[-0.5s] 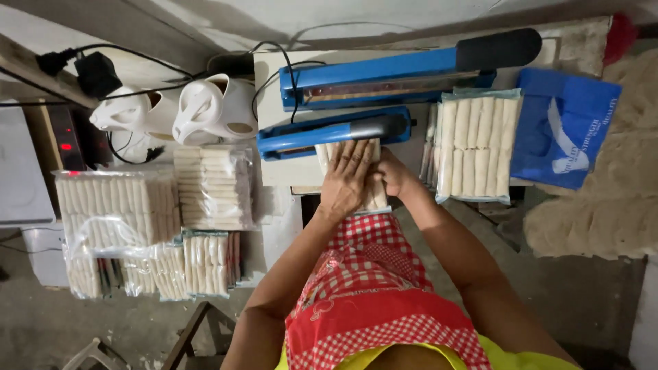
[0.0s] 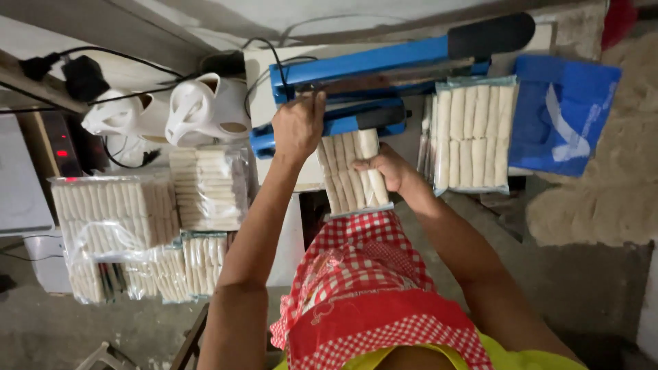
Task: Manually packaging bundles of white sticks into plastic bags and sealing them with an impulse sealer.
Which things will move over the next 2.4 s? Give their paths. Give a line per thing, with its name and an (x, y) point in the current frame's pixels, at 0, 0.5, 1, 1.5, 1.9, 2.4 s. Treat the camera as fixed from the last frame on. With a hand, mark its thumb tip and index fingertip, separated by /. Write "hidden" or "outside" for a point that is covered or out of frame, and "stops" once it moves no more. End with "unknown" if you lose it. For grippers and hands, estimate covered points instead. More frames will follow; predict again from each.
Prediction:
left hand: (323, 94)/(316, 114) (323, 102)/(317, 119) (323, 100)/(316, 117) (318, 101)/(313, 119) (318, 102)/(313, 118) (293, 88)/(307, 98)

